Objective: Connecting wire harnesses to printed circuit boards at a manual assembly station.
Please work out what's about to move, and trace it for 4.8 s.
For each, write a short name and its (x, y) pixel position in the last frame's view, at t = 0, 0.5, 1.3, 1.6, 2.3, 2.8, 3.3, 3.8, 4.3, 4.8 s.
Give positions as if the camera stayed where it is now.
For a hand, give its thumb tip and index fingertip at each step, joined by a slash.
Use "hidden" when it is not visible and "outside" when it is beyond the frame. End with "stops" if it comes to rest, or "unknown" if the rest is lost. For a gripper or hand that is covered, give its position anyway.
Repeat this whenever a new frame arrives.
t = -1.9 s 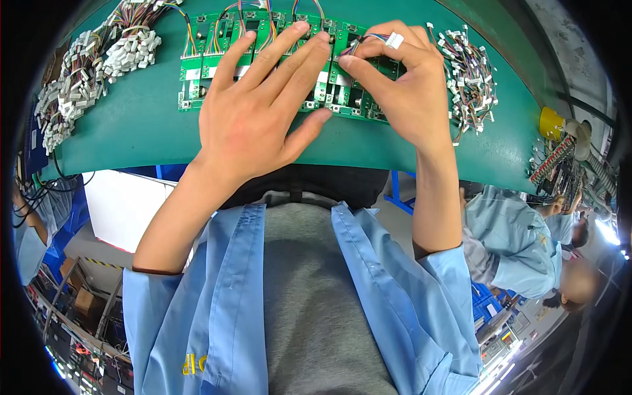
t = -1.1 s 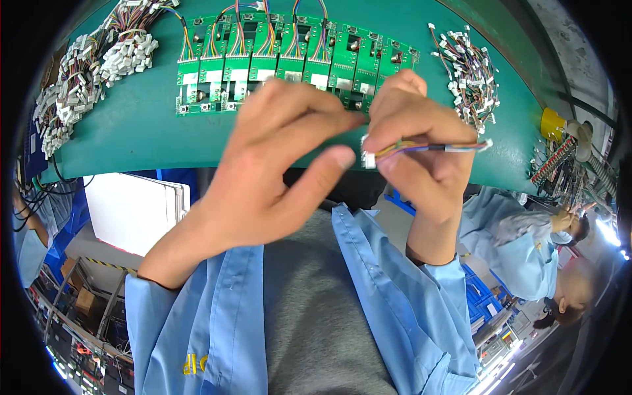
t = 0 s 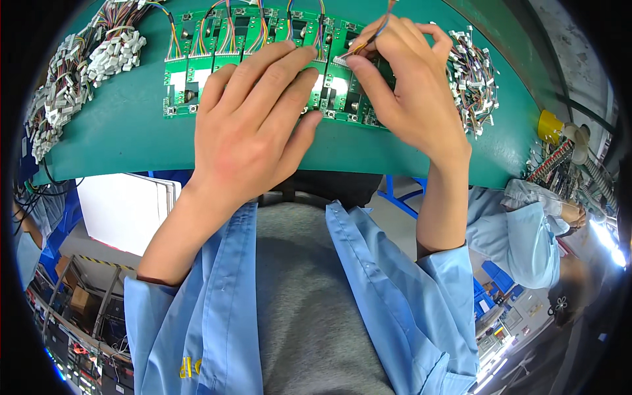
multicolored wire harness with white plugs: (371, 36) (367, 34) (468, 63) (487, 73) hidden hidden hidden hidden hidden hidden
multicolored wire harness with white plugs: hidden hidden hidden hidden (481, 86) (422, 88) (400, 109) (400, 77) (432, 83) (387, 105)
left hand: (305, 107)/(314, 77) (310, 110)/(316, 76) (332, 124)/(345, 67) (333, 124)/(356, 60) (328, 108)/(350, 64) unknown
right hand: (354, 62)/(354, 58) (357, 60)/(361, 56) (368, 50)/(381, 30) (479, 69)/(481, 63) (407, 75)/(410, 68) (391, 69)/(395, 68) (377, 69)/(378, 69) (378, 69)/(380, 68) (381, 70)/(382, 66) (350, 53)/(350, 50)

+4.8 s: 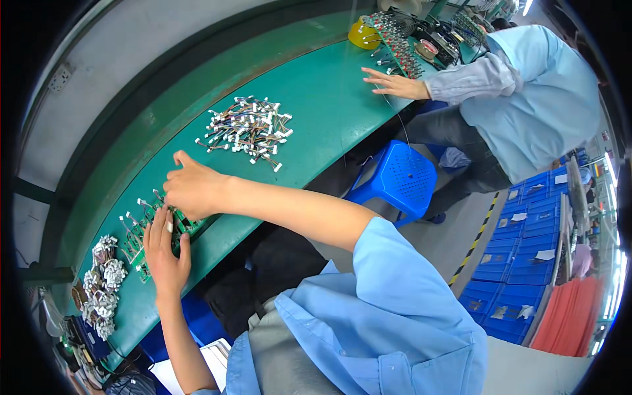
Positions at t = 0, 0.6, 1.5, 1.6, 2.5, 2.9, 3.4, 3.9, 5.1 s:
green circuit board panel: (166, 235) (166, 235) (168, 234) (168, 233) (170, 227) (168, 228) (168, 230) (169, 226) (177, 225)
multicolored wire harness with white plugs: (170, 221) (168, 212) (163, 198) stops
multicolored wire harness with white plugs: hidden hidden hidden hidden (263, 162) (184, 186) (180, 189) (179, 191) (182, 195)
left hand: (184, 238)/(171, 211) (178, 230)/(167, 208) (195, 227)/(178, 205) (192, 226)/(174, 204) (198, 228)/(175, 206) (203, 227)/(182, 203) (203, 224)/(183, 202) (203, 225)/(183, 204) (184, 203)/(182, 203)
right hand: (184, 204)/(183, 203) (179, 196)/(182, 195) (207, 137)/(202, 131) (233, 126)/(228, 120) (271, 169)/(272, 167) (203, 186)/(201, 184) (192, 192)/(192, 192) (190, 189)/(190, 191) (195, 194)/(195, 195)

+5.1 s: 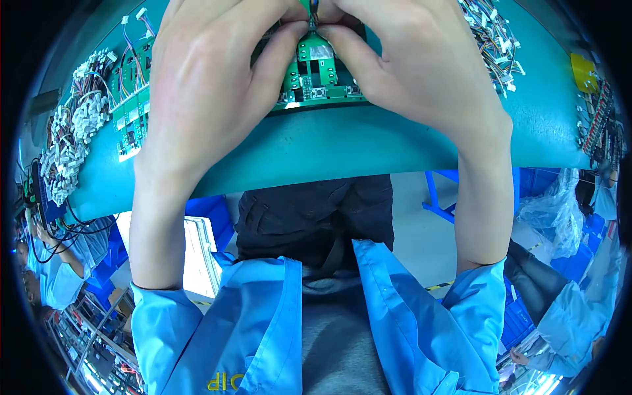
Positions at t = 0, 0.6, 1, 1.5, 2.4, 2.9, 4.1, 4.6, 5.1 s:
green circuit board panel: (252, 74) (250, 71) (244, 71) (243, 57) (232, 58) (236, 58) (235, 64) (236, 67) (237, 69)
multicolored wire harness with white plugs: (313, 14) (297, 2) outside outside stops
multicolored wire harness with white plugs: hidden hidden hidden hidden (491, 66) (523, 80) outside outside (332, 25)
left hand: (293, 34)/(294, 30) (298, 40)/(293, 30) (284, 41)/(283, 31) (314, 75)/(318, 27) (316, 94)/(337, 23) (309, 93)/(325, 18) (305, 92)/(326, 22) (309, 97)/(334, 26) (304, 97)/(325, 27)
right hand: (338, 34)/(342, 36) (334, 32)/(338, 34) (325, 29)/(330, 31) (486, 77)/(490, 74) (502, 74)/(506, 81) (537, 100)/(536, 92) (359, 18)/(362, 16) (365, 20)/(371, 22) (366, 25)/(375, 29)

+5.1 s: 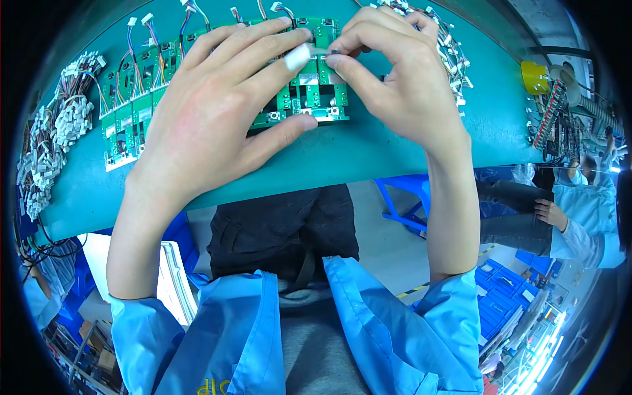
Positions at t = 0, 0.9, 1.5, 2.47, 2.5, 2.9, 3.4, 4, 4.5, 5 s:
green circuit board panel: (223, 87) (229, 80) (242, 62) (502, 59) stops
multicolored wire harness with white plugs: (314, 52) (323, 11) (323, 11) hidden hidden hidden hidden hidden hidden hidden
multicolored wire harness with white plugs: hidden hidden hidden hidden hidden hidden (361, 28) (361, 28) (362, 28) outside
left hand: (286, 115)/(309, 54) (141, 73)/(129, 25) (68, 105)/(101, 92) outside outside outside outside outside outside outside
right hand: (344, 55)/(352, 58) (361, 42)/(369, 24) (361, 40)/(368, 9) (515, 80)/(529, 79) (508, 77)/(526, 75) (407, 46)/(410, 39) (392, 44)/(395, 41) (388, 42)/(390, 40) (387, 41)/(392, 36) outside

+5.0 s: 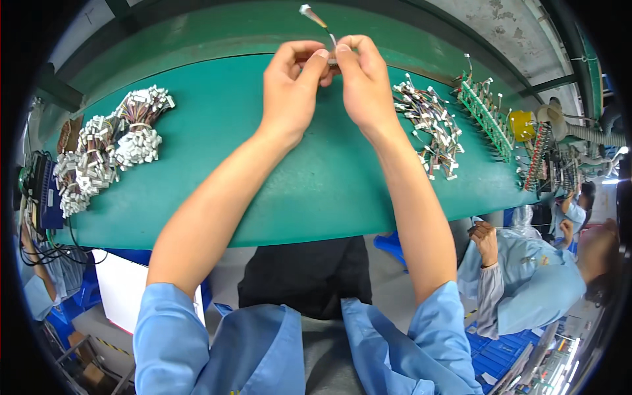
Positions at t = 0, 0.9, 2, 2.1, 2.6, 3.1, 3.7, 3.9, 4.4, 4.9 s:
multicolored wire harness with white plugs: (325, 29) (303, 35) (305, 42) (297, 42) (311, 44) (312, 45) (312, 47) (308, 49) (312, 55) (324, 51)
left hand: (320, 56)/(322, 51) (309, 58)/(304, 46) (304, 61)/(304, 51) (304, 63)/(304, 52) (308, 65)/(303, 52) (313, 65)/(308, 49) (303, 67)/(296, 54) (304, 71)/(295, 57) (307, 73)/(300, 60) (317, 69)/(309, 61)
right hand: (338, 51)/(330, 52) (321, 67)/(318, 65) (316, 68)/(313, 68) (317, 70)/(313, 70) (326, 63)/(321, 65) (327, 69)/(324, 66) (328, 68)/(322, 69) (315, 72)/(313, 72) (323, 68)/(319, 69) (328, 77)/(324, 74)

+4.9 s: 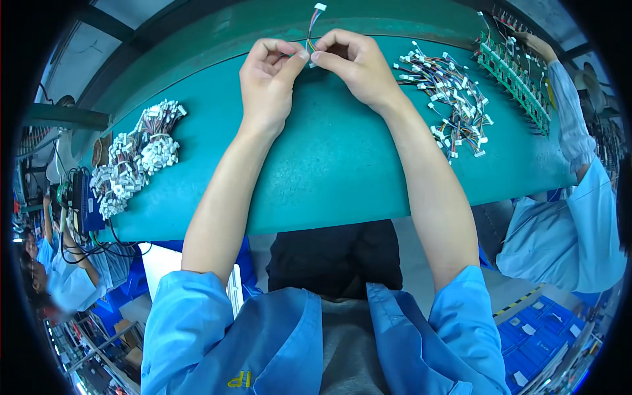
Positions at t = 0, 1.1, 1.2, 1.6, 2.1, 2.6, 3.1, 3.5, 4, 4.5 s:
multicolored wire harness with white plugs: (309, 37) (299, 42) (304, 36) (304, 38) (298, 38) (305, 43) (304, 44) (306, 46) (305, 47) (308, 51)
left hand: (302, 56)/(292, 50) (297, 58)/(298, 55) (294, 58)/(295, 57) (292, 59)/(294, 57) (299, 58)/(301, 56) (306, 63)/(308, 61) (294, 59)/(300, 59) (287, 57)/(294, 56) stops
right hand: (317, 61)/(314, 59) (322, 51)/(314, 52) (320, 49)/(312, 51) (318, 50)/(311, 52) (320, 52)/(314, 53) (314, 60)/(310, 60) (318, 55)/(316, 56) (318, 55)/(314, 55) (321, 50)/(314, 56) (325, 50)/(321, 56)

